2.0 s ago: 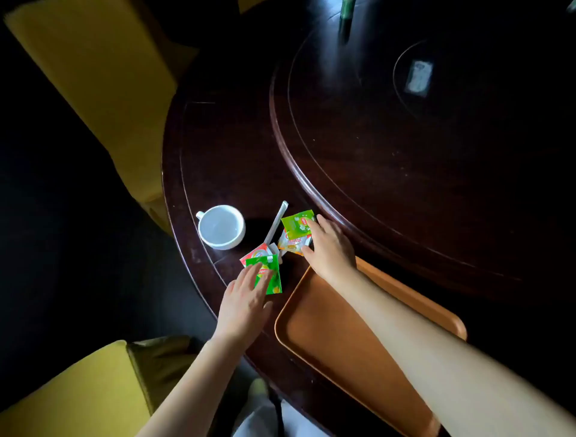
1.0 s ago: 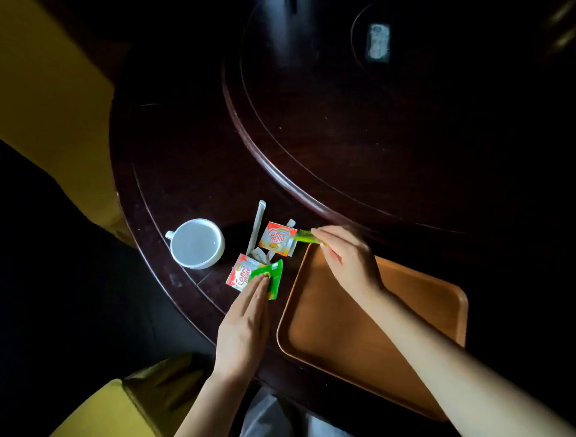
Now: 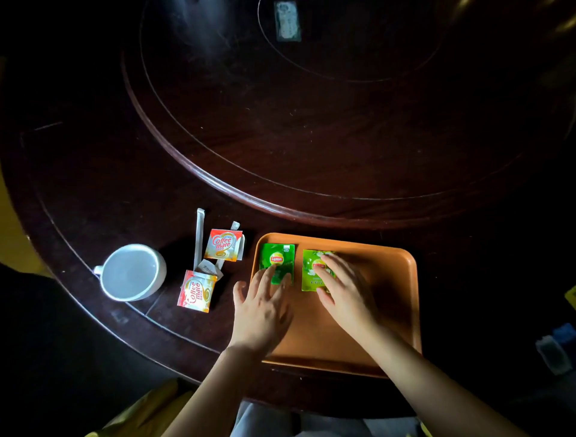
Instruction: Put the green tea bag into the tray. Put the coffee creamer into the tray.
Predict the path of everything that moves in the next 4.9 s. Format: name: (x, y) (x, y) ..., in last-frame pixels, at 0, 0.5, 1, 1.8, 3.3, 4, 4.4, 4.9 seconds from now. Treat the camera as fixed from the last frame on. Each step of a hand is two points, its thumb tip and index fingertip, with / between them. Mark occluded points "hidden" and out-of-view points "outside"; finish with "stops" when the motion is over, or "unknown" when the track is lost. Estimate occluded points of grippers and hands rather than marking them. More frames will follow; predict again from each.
Coffee-mate creamer packet: (197, 291) (197, 291) (197, 291) (195, 290) (276, 307) (274, 307) stops
Coffee-mate creamer packet: (223, 244) (223, 244) (223, 244) (219, 243) (316, 307) stops
brown and white sugar packet: (207, 269) (207, 269) (207, 269) (207, 269) (207, 269) (207, 269) (207, 269) (215, 278)
left hand: (288, 307)/(285, 285) (292, 300)/(287, 280) (234, 305)/(228, 281) (194, 322)/(197, 295) (278, 350)/(282, 321) (280, 350)/(277, 321) (225, 318)/(213, 286) (210, 302)/(209, 284)
right hand: (321, 292)/(318, 269) (319, 285)/(319, 263) (286, 271)/(286, 249) (233, 245)/(224, 242) (313, 333)/(314, 310) (312, 334)/(314, 312) (283, 289)/(283, 269) (244, 270)/(235, 261)

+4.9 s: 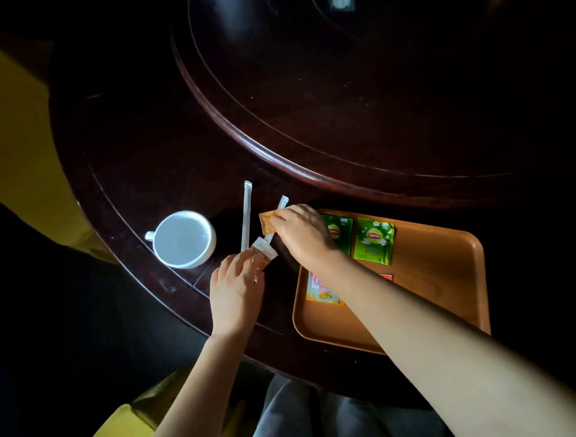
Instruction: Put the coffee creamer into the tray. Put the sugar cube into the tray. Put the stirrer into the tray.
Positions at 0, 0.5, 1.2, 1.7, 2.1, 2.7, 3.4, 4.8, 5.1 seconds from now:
brown and white sugar packet: (260, 254) (290, 275) (323, 325) (323, 319) (318, 320) stops
brown and white sugar packet: (273, 222) (308, 256) (374, 332) (374, 330) stops
paper-wrapped stirrer: (247, 217) (247, 217) (247, 217) (247, 217) (247, 217) (247, 219) (252, 228) (442, 293) (432, 289)
paper-wrapped stirrer: (272, 231) (272, 231) (272, 231) (272, 231) (272, 231) (274, 224) (270, 228) (448, 302) (444, 300)
left hand: (258, 277)/(258, 257) (278, 290)/(282, 275) (333, 370)/(335, 332) (336, 365)/(334, 327) (267, 294)/(266, 276) (248, 251)/(242, 245) (246, 259)/(243, 259) (433, 311)/(426, 301) (426, 325)/(439, 291)
right hand: (292, 246)/(284, 237) (325, 262)/(317, 252) (369, 358)/(370, 330) (365, 355)/(366, 328) (335, 291)/(332, 269) (272, 261)/(271, 255) (283, 244)/(282, 239) (451, 316)/(454, 302) (445, 323)/(445, 296)

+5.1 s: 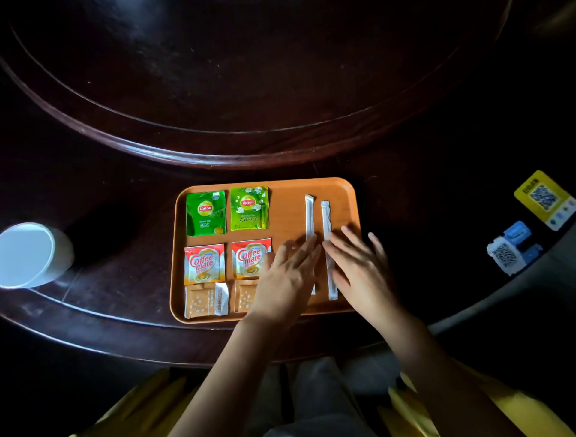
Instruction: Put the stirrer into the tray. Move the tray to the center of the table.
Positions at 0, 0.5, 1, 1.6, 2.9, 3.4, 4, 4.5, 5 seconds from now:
dark green Lipton tea bag: (206, 214) (206, 214) (206, 214) (206, 214) (156, 127) (172, 39) (191, 52) stops
light green Lipton tea bag: (249, 208) (249, 208) (249, 208) (249, 208) (207, 116) (221, 32) (232, 49) stops
Coffee-mate creamer packet: (204, 264) (204, 264) (204, 264) (204, 264) (150, 185) (169, 85) (189, 92) stops
Coffee-mate creamer packet: (251, 258) (251, 258) (251, 258) (251, 258) (210, 177) (223, 80) (234, 88) stops
brown and white sugar packet: (206, 300) (206, 300) (206, 300) (206, 300) (153, 229) (172, 122) (192, 121) stops
brown and white sugar packet: (247, 296) (247, 296) (247, 296) (247, 296) (211, 220) (224, 112) (236, 114) stops
paper-wrapped stirrer: (311, 241) (305, 242) (302, 242) (302, 243) (276, 159) (281, 70) (281, 78) stops
paper-wrapped stirrer: (328, 250) (331, 248) (329, 245) (330, 246) (314, 163) (313, 73) (309, 81) stops
orange-brown rectangular tray: (267, 249) (267, 249) (267, 249) (269, 250) (235, 165) (243, 73) (251, 83) (251, 87) (250, 81)
left hand: (313, 278)/(317, 242) (305, 271)/(302, 238) (299, 272)/(298, 238) (177, 258)/(164, 250) (109, 184)/(118, 168) (131, 81)/(137, 69) (158, 87)/(163, 80) (160, 94)/(160, 92) (137, 131)/(143, 136)
right hand: (333, 271)/(327, 245) (334, 272)/(331, 240) (332, 267)/(329, 239) (351, 240)/(361, 228) (348, 157)/(342, 148) (338, 68)/(341, 63) (332, 79)/(334, 78) (336, 79)/(336, 76) (306, 92)/(308, 101)

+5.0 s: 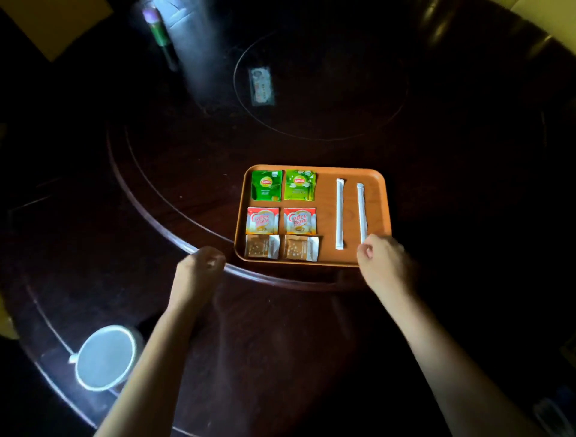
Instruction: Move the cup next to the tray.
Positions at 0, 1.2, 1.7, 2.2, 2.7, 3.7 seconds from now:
white cup: (108, 358) (123, 351) (155, 352) (162, 340) (182, 241) (213, 200)
left hand: (220, 258)/(223, 259) (81, 365)/(88, 349) (115, 375)/(124, 370) (135, 375)/(144, 371) (147, 250)/(151, 256) (188, 199)/(188, 204)
right hand: (365, 242)/(365, 247) (269, 337)/(259, 306) stops

